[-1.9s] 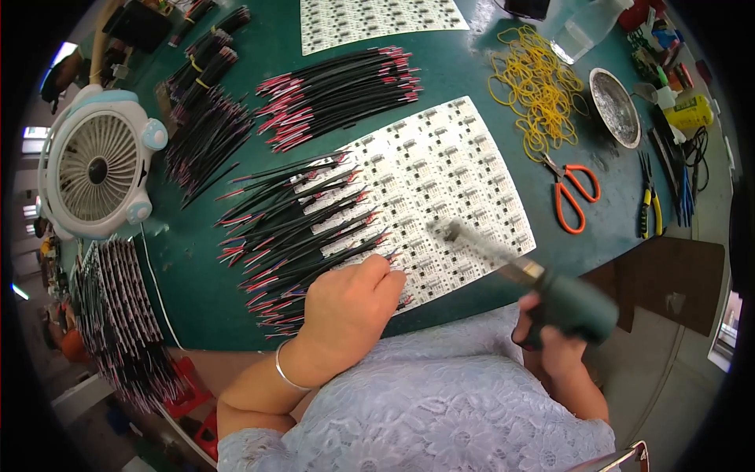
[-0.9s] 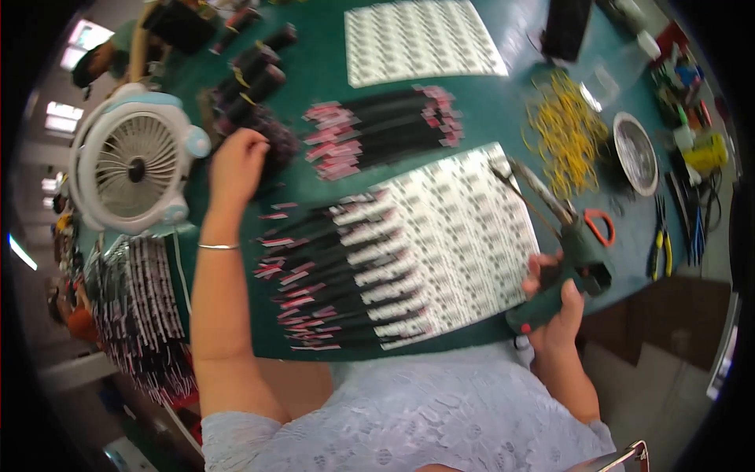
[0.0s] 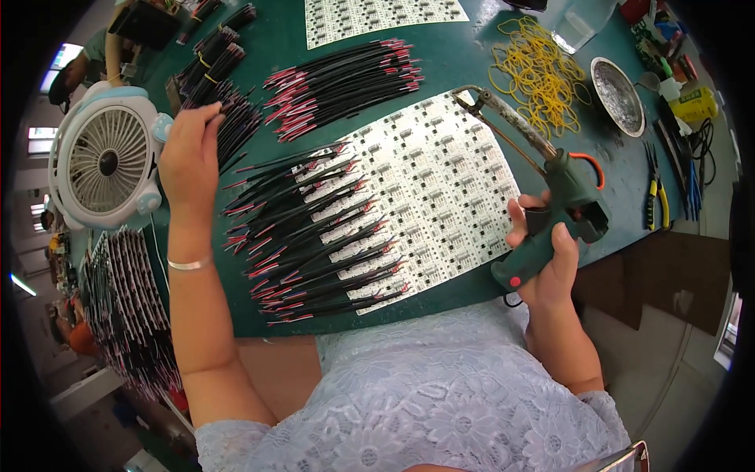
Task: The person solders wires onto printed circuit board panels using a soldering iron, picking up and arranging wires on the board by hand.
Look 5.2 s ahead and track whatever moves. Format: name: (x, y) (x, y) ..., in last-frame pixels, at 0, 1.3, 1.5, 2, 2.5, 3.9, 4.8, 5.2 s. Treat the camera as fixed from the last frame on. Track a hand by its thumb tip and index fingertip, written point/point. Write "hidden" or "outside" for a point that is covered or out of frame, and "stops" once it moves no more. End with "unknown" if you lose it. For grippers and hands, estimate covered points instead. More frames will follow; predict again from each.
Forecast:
green soldering gun: (564, 194) (527, 330) (524, 328) (519, 329) (542, 321) (601, 242) (605, 183) (611, 190)
black wire with purple tips: (221, 111) (354, 303) (355, 303) (355, 299) (356, 297) hidden hidden hidden
left hand: (221, 115)/(215, 107) (389, 299)/(403, 287) (389, 299)/(404, 285) (392, 295)/(402, 285) (393, 293)/(401, 286) (289, 209)/(294, 182) unknown
right hand: (561, 225)/(541, 188) (509, 348)/(508, 335) (507, 348)/(507, 333) (505, 348)/(505, 331) (524, 348)/(527, 327) (594, 281)/(579, 240) (603, 222)/(589, 192) (607, 224)/(593, 192)

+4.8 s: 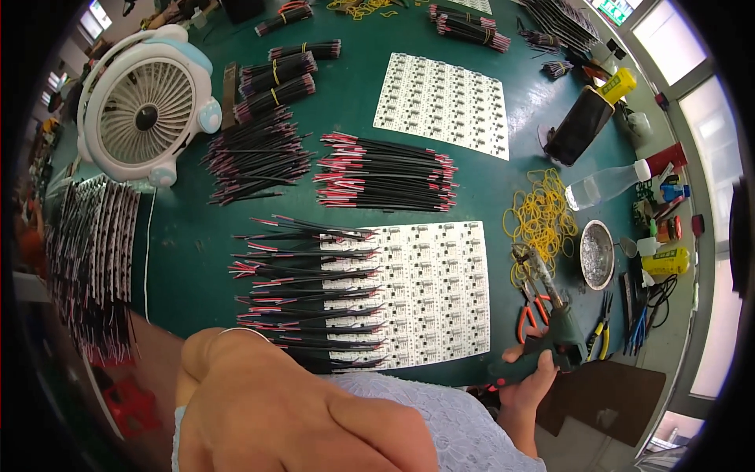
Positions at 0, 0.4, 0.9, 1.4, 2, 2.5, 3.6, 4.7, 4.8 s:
green soldering gun: (559, 324) (562, 330) (553, 312) (554, 315) (553, 319) (550, 295) (535, 285) stops
bunch of black wires with red and white tips: (387, 149) (387, 149) (387, 149) (390, 145) (393, 125) (258, 171) (238, 181) (341, 247) (340, 248)
right hand: (547, 352)/(544, 327) (550, 354)/(547, 327) (546, 334)/(539, 309) (544, 337)/(540, 312) (546, 344)/(540, 319) (546, 321)/(535, 297) (536, 307)/(521, 289) (529, 314)/(514, 292) (529, 314)/(514, 292)

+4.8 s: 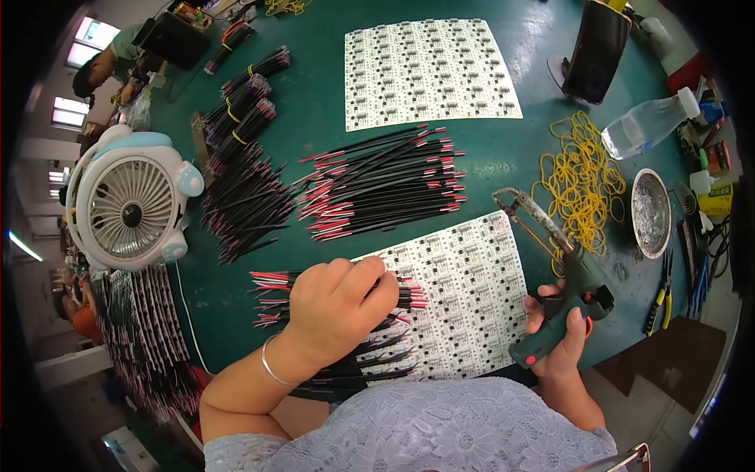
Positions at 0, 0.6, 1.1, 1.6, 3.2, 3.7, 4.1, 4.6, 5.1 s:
green soldering gun: (579, 275) (591, 282) (569, 277) (572, 289) (601, 256) (537, 318) (520, 319) (525, 322) (532, 316)
bunch of black wires with red and white tips: (339, 293) (337, 283) (332, 281) (336, 279) (336, 278) (353, 280) stops
left hand: (375, 289)/(385, 279) (383, 278)/(392, 259) (388, 262)/(386, 246) (379, 272)/(388, 252) (382, 267)/(399, 253) (392, 278)/(401, 262) (393, 277)/(402, 261) (394, 276)/(401, 262) (389, 280)/(401, 262)
right hand: (577, 310)/(560, 278) (592, 322)/(571, 283) (570, 316)/(552, 283) (572, 324)/(556, 289) (601, 302)/(584, 262) (512, 355)/(515, 321) (500, 354)/(501, 330) (498, 357)/(502, 333) (510, 355)/(510, 330)

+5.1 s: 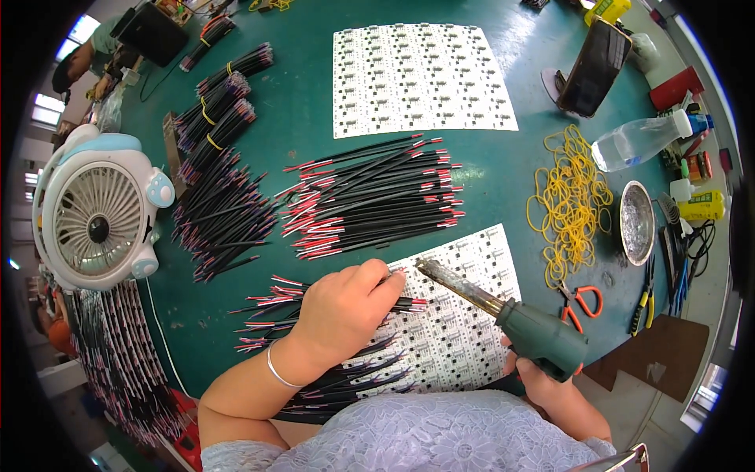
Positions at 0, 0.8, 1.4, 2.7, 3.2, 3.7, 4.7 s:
green soldering gun: (527, 326) (531, 330) (523, 329) (542, 341) (533, 347) (516, 346) (518, 350)
bunch of black wires with red and white tips: (347, 297) (347, 296) (345, 293) (340, 317) (348, 320) (346, 323) hidden
left hand: (382, 297)/(395, 278) (378, 296)/(396, 279) (374, 296)/(398, 282) (371, 316)/(391, 302) (387, 317)/(398, 301) (388, 315)/(398, 298) unknown
right hand: (508, 364)/(506, 340) (505, 365)/(504, 343) (506, 368)/(505, 344) (520, 371)/(517, 343) (512, 375)/(507, 357) (497, 379)/(496, 357) (498, 381)/(498, 359)

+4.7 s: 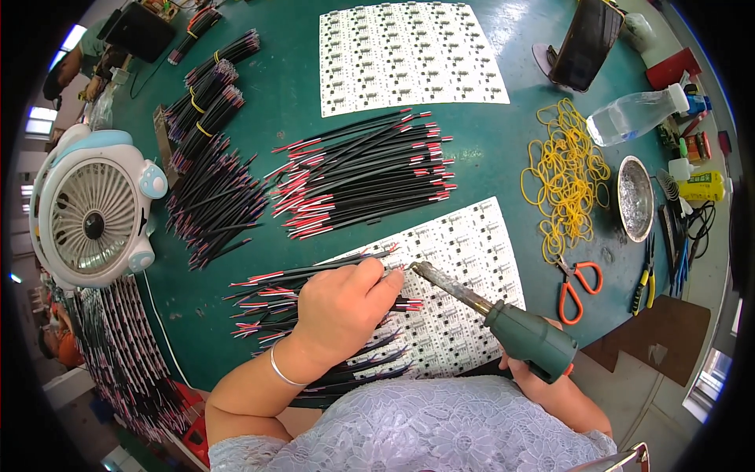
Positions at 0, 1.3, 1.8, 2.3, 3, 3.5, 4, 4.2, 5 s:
green soldering gun: (517, 328) (520, 329) (524, 329) (517, 331) (553, 321) (523, 342) (514, 343) (520, 344) (536, 338)
bunch of black wires with red and white tips: hidden (339, 302) (339, 296) (338, 293) (335, 316) (344, 320) stops
right hand: (498, 360)/(497, 337) (500, 358)/(499, 338) (507, 360)/(504, 340) (501, 362)/(500, 342) (536, 357)/(534, 316) (503, 374)/(503, 353) (497, 376)/(499, 356) (510, 361)/(506, 346) (515, 363)/(511, 350)

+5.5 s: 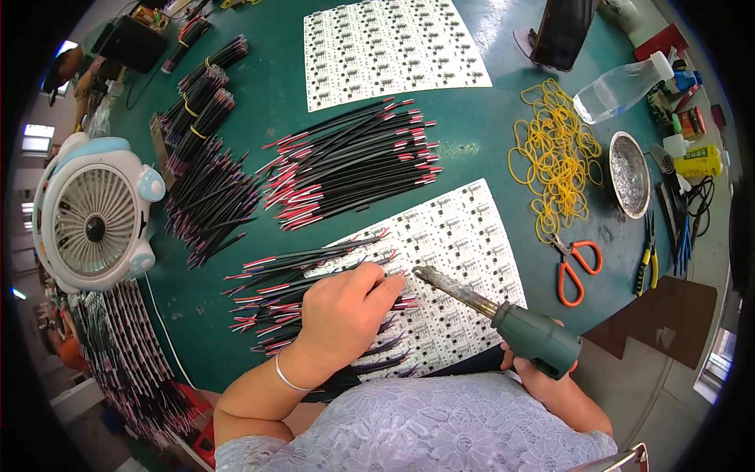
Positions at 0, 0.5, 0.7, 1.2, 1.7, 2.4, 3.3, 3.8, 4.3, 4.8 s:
green soldering gun: (523, 328) (521, 334) (530, 336) (519, 336) (549, 311) (540, 332) (522, 345) (514, 344) (525, 349) (516, 347)
bunch of black wires with red and white tips: (337, 307) (338, 308) (339, 307) (340, 309) (340, 310) (338, 342) (345, 332) stops
left hand: (381, 294)/(397, 282) (382, 294)/(398, 282) (380, 293)/(397, 282) (388, 297)/(399, 285) (388, 296)/(395, 283) (375, 325)/(385, 308) (386, 316)/(403, 299) stops
right hand: (508, 356)/(506, 338) (508, 352)/(504, 340) (514, 356)/(509, 341) (515, 356)/(507, 347) (539, 347)/(527, 304) (525, 365)/(517, 326) (507, 375)/(504, 351) (498, 376)/(500, 354) (507, 369)/(505, 357) (506, 373)/(504, 358)

